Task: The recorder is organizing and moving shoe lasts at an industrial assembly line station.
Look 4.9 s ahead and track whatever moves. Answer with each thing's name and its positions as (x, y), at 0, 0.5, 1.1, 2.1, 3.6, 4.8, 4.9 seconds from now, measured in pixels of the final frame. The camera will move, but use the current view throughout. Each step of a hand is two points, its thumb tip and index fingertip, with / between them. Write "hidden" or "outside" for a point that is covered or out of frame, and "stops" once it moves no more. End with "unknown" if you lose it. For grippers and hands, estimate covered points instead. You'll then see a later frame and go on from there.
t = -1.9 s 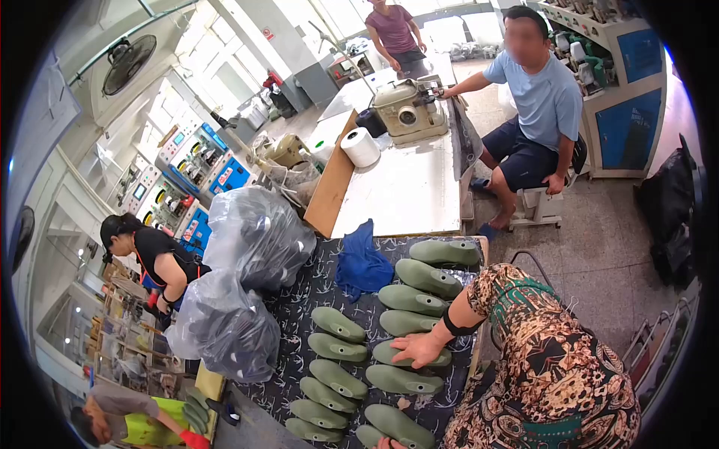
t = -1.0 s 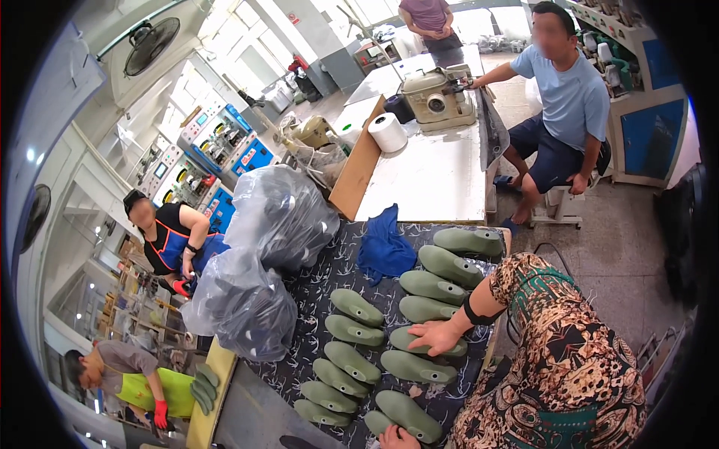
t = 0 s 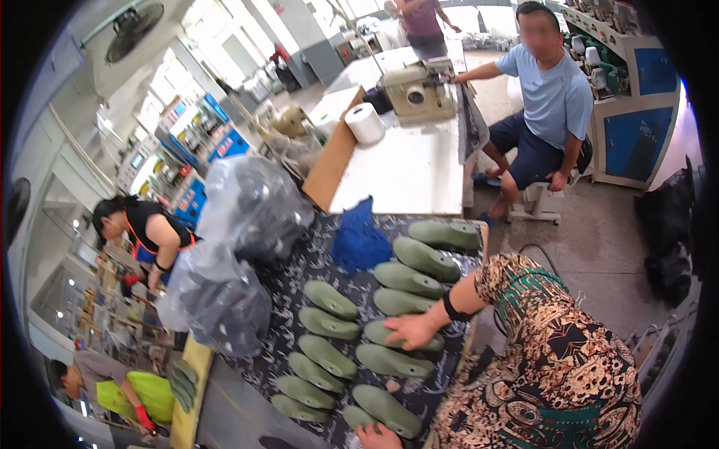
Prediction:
left hand: (381, 424)/(372, 425) (381, 428)/(374, 427) (380, 426)/(372, 425) (377, 423)/(370, 422) (385, 415)/(380, 419) (400, 410)/(395, 418) (406, 407)/(398, 419)
right hand: (405, 348)/(384, 341) (404, 359)/(388, 346) (404, 367)/(394, 354) (401, 358)/(397, 353) (416, 338)/(399, 342) stops

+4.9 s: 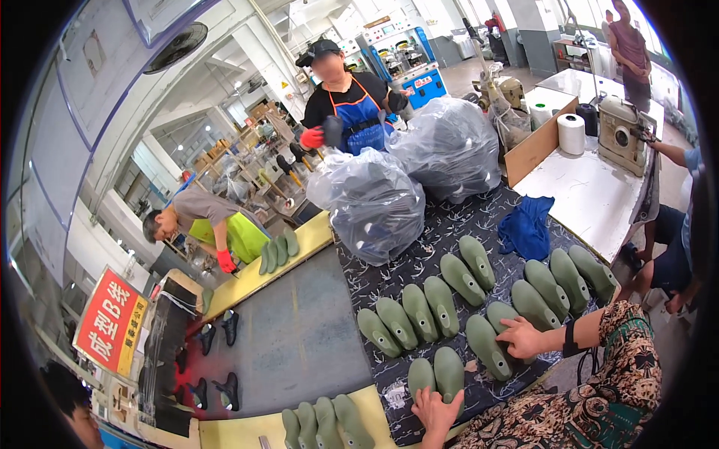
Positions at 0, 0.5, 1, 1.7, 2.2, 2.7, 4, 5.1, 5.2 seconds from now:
left hand: (458, 393)/(440, 399) (447, 409)/(430, 408) (449, 404)/(431, 410) (445, 404)/(426, 409) (445, 404)/(426, 410) (442, 405)/(425, 409) (416, 427)/(418, 410) outside/(187, 445) outside/(182, 445)

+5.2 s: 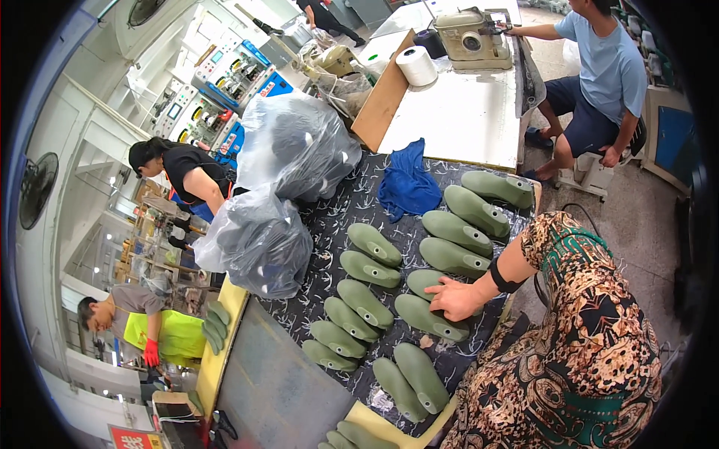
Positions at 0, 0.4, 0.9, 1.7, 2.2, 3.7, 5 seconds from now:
green shoe last: (399, 388) (399, 388) (399, 388) (399, 388) (397, 383) (386, 396) outside
green shoe last: (421, 376) (421, 376) (421, 376) (421, 376) (422, 362) (435, 377) (289, 399)
left hand: outside outside outside (408, 411)/(390, 407) (438, 381)/(429, 393) (415, 404)/(402, 414) (396, 407)/(384, 410)
right hand: (447, 312)/(434, 311) (445, 310)/(434, 311) (445, 311)/(433, 311) (449, 290)/(432, 289) (409, 355)/(402, 337) (431, 345)/(424, 336) (312, 379)/(319, 381)

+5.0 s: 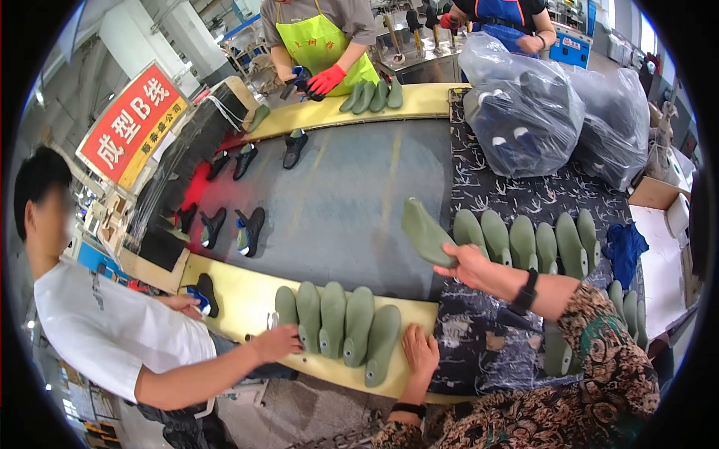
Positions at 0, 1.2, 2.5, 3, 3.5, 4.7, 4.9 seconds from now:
green shoe last: (429, 235) (396, 151) stops
green shoe last: (469, 235) (455, 264) (407, 330) stops
green shoe last: (497, 238) (491, 287) (416, 156) stops
green shoe last: (524, 244) (524, 244) (524, 244) (524, 244) (494, 270) (437, 342) (437, 342)
green shoe last: (546, 248) (546, 248) (546, 248) (542, 262) (534, 296) (520, 300) (506, 245)
left hand: (432, 338)/(422, 327) (463, 302)/(453, 273) (415, 355)/(395, 344) (512, 276)/(506, 256) (500, 307)/(506, 283) (337, 331)/(317, 320) (353, 344)/(330, 331)
right hand: (445, 243)/(439, 248) (486, 250)/(496, 252) (459, 197)/(463, 199) (533, 239)/(538, 224) (522, 265)/(536, 258) (555, 293)/(549, 291) (536, 260)/(528, 261)

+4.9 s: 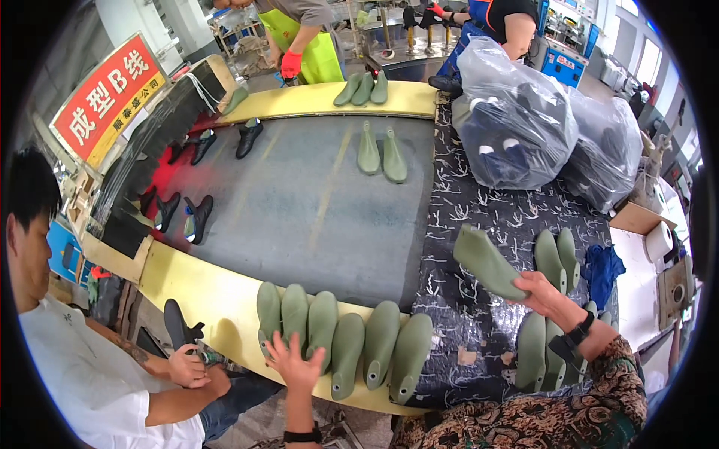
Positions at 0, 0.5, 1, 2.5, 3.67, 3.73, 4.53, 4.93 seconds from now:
green shoe last: (347, 355) (347, 355) (347, 355) (322, 325) (316, 328) stops
green shoe last: (381, 342) (381, 342) (381, 342) (347, 320) stops
green shoe last: (410, 357) (410, 357) (410, 357) (376, 332) (368, 348) stops
green shoe last: (490, 264) (416, 158) stops
green shoe last: (530, 351) (530, 351) (530, 351) (530, 351) (478, 340) (474, 337) (432, 338) (418, 338)
green shoe last: (554, 357) (554, 357) (554, 357) (546, 345) (526, 356) (530, 345) (441, 165) (441, 165)
bunch of green shoe lasts: (294, 320) (293, 321) (263, 317) (272, 316) stops
left hand: (320, 352)/(296, 337) (327, 357)/(305, 358) (285, 343)/(262, 340) (370, 352)/(364, 336) (472, 377)/(464, 366) (466, 374)/(463, 359) (424, 382)/(419, 361) (414, 371)/(404, 352)
right hand: (516, 279)/(507, 279) (414, 215)/(410, 216) (535, 300)/(528, 298) (528, 345)/(541, 351) (521, 328)/(518, 326) (531, 318)/(527, 316) (412, 209)/(404, 214) (528, 257)/(539, 237)

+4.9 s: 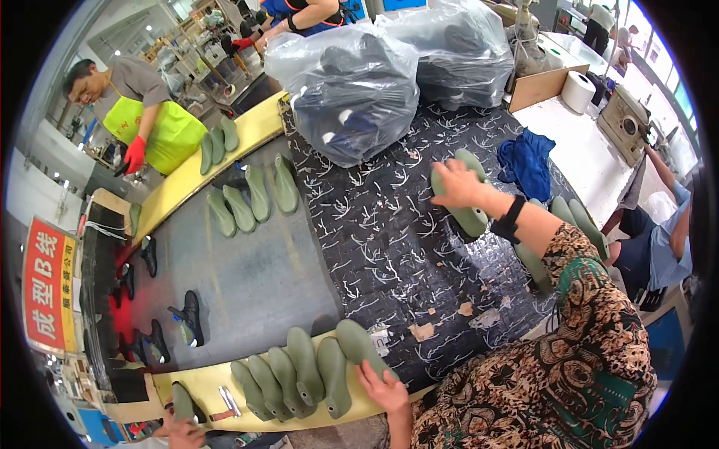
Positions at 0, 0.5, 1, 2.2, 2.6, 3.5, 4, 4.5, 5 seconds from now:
green shoe last: (458, 202) (446, 241) (420, 273) (409, 319) (407, 316) (385, 334) (395, 327) (372, 337) (385, 348)
green shoe last: (474, 176) (471, 232) (445, 286) (460, 289) (443, 277) (274, 179) stops
green shoe last: (532, 265) (532, 265) (532, 265) (532, 265) (532, 265) (532, 265) (548, 259) (533, 272) (446, 306)
green shoe last: (550, 231) (550, 231) (550, 231) (550, 231) (550, 231) (550, 231) (560, 234) (547, 251) (475, 306)
left hand: (388, 370)/(368, 360) (379, 366)/(359, 356) (410, 290)/(409, 289) (449, 320)/(433, 305) (422, 316)/(400, 297) (395, 360)/(377, 344) (394, 344)/(376, 325) (370, 351)/(353, 335) (455, 321)/(445, 303)
right hand: (438, 202)/(438, 174) (447, 249)/(459, 241) (433, 272)/(433, 248) (456, 275)/(467, 262) (478, 276)/(465, 274) (313, 319)/(318, 325) (522, 241)/(526, 231) (510, 271)/(524, 235) (453, 319)/(468, 276)

